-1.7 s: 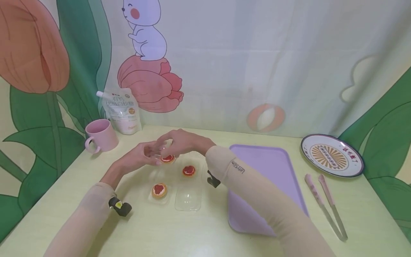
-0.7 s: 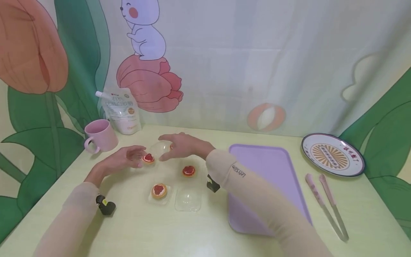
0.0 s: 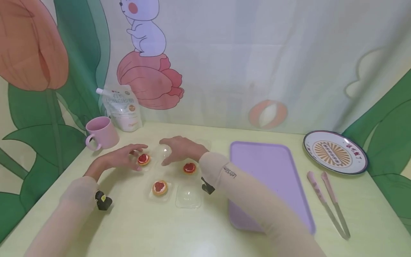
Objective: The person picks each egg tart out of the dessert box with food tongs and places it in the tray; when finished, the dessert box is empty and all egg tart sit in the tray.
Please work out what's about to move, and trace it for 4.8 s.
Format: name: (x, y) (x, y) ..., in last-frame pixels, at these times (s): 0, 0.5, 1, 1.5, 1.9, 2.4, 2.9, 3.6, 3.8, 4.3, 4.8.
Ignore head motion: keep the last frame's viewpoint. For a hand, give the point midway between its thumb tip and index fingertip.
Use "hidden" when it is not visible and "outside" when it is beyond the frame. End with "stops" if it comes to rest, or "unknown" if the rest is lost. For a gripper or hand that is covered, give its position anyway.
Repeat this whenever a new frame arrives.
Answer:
clear plastic dome lid: (163, 153) (156, 156) (159, 162) (157, 163) (157, 164) (158, 164) (163, 164) stops
right hand: (165, 151) (159, 156) (161, 160) (161, 159) (162, 160) (163, 160) (174, 138) (270, 150) (297, 170) (316, 188) (316, 193)

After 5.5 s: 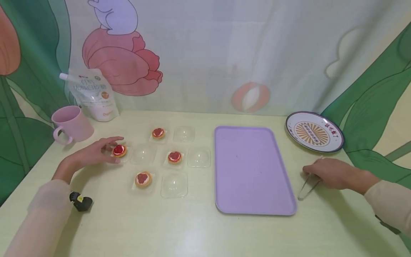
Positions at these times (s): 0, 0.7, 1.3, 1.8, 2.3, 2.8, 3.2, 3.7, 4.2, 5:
clear plastic dessert box base: (119, 153) (119, 153) (119, 153) (119, 153) (116, 150) (124, 140) (157, 146) (192, 161) (202, 166) (205, 168)
red-topped egg tart: (119, 151) (119, 151) (119, 151) (119, 151) (115, 147) (124, 137) (157, 143) (191, 158) (202, 162) (205, 163)
pink-tipped metal food tongs: (312, 178) (317, 177) (334, 146) (320, 138) (300, 133) (291, 134) (277, 132) (248, 133) (240, 141) (225, 146)
left hand: (130, 148) (130, 148) (131, 147) (131, 147) (126, 145) (135, 135) (165, 142) (197, 155) (208, 160) (211, 162)
right hand: (306, 173) (311, 175) (309, 149) (308, 129) (292, 127) (284, 131) (270, 131) (241, 134) (227, 144) (216, 151)

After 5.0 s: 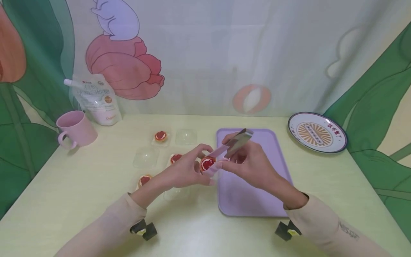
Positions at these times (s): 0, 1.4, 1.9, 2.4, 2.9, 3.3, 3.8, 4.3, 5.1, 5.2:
clear plastic dessert box base: (207, 170) (208, 171) (208, 171) (207, 170) (208, 170) (204, 165) (162, 145) (120, 149) (121, 156) (121, 156)
red-topped egg tart: (207, 165) (208, 166) (208, 166) (208, 165) (209, 164) (214, 151) (235, 129) (241, 132) (235, 141) (236, 141)
pink-tipped metal food tongs: (228, 148) (229, 150) (229, 149) (229, 149) (232, 148) (239, 136) (258, 116) (258, 119) (248, 124) (247, 125)
left hand: (213, 164) (215, 164) (215, 165) (214, 164) (214, 164) (207, 161) (170, 144) (129, 142) (128, 152) (128, 152)
right hand: (218, 153) (215, 156) (215, 156) (216, 156) (218, 155) (225, 142) (246, 121) (248, 124) (239, 130) (239, 130)

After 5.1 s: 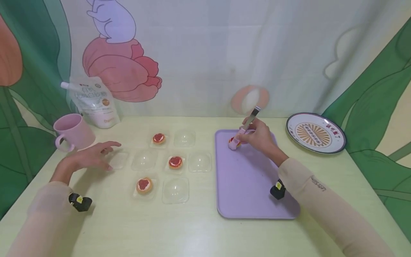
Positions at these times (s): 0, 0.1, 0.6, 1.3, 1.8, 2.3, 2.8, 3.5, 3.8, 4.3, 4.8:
pink-tipped metal food tongs: (246, 126) (246, 126) (247, 123) (250, 119) (252, 117) (255, 120) (253, 121) (248, 118) (246, 118) (235, 130) (229, 137)
clear plastic dessert box base: (159, 141) (159, 141) (159, 141) (159, 141) (159, 141) (159, 141) (156, 138) (171, 134) (188, 141) (203, 157) (208, 164)
red-topped egg tart: (159, 138) (159, 138) (159, 138) (159, 138) (159, 138) (159, 138) (155, 135) (170, 131) (188, 138) (203, 153) (207, 159)
left hand: (126, 155) (126, 155) (126, 156) (125, 144) (151, 132) (166, 135) (163, 134) (176, 131) (191, 137) (205, 151) (210, 156)
right hand: (238, 131) (238, 131) (238, 128) (241, 124) (242, 122) (243, 124) (241, 125) (235, 121) (231, 122) (222, 136) (220, 144)

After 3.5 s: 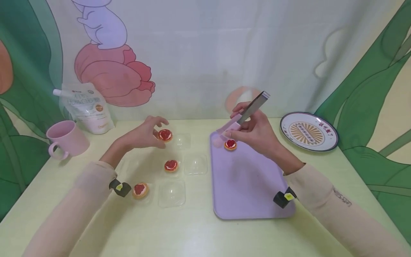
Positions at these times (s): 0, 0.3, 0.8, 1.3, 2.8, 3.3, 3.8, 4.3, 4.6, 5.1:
pink-tipped metal food tongs: (241, 119) (239, 119) (228, 132) (222, 139) (219, 147) (222, 139) (250, 116) (260, 122) stops
clear plastic dessert box base: (166, 138) (183, 144) (198, 160) (202, 166) (202, 167) (200, 164) (200, 162) (197, 161) (194, 157) (155, 133)
red-topped egg tart: (165, 135) (183, 142) (198, 155) (202, 161) (204, 164) (203, 157) (227, 132) (245, 137) (247, 142) (247, 146)
left hand: (170, 135) (185, 140) (200, 153) (205, 158) (208, 162) (207, 162) (203, 161) (200, 160) (195, 156) (162, 132)
right hand: (228, 123) (225, 124) (216, 138) (213, 146) (209, 157) (213, 147) (238, 123) (251, 127) stops

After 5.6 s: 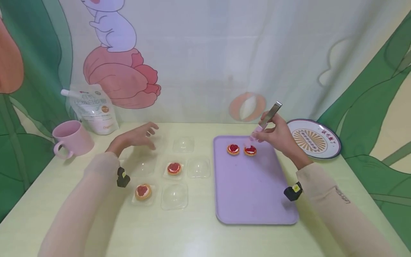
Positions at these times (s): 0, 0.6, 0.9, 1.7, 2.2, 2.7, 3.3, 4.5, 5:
pink-tipped metal food tongs: (265, 124) (264, 122) (262, 122) (259, 125) (255, 127) (254, 129) (238, 137) (218, 157) (219, 159)
clear plastic dessert box base: (174, 171) (174, 171) (174, 171) (174, 171) (174, 171) (173, 169) (185, 167) (203, 182) (203, 182)
red-topped egg tart: (174, 168) (174, 168) (174, 168) (174, 168) (174, 168) (172, 166) (184, 164) (203, 178) (203, 178)
left hand: (161, 137) (157, 141) (158, 136) (177, 158) (177, 164) (175, 164) (187, 162) (205, 174) (205, 175)
right hand: (253, 127) (249, 127) (248, 128) (246, 131) (242, 132) (240, 133) (225, 141) (211, 160) (212, 163)

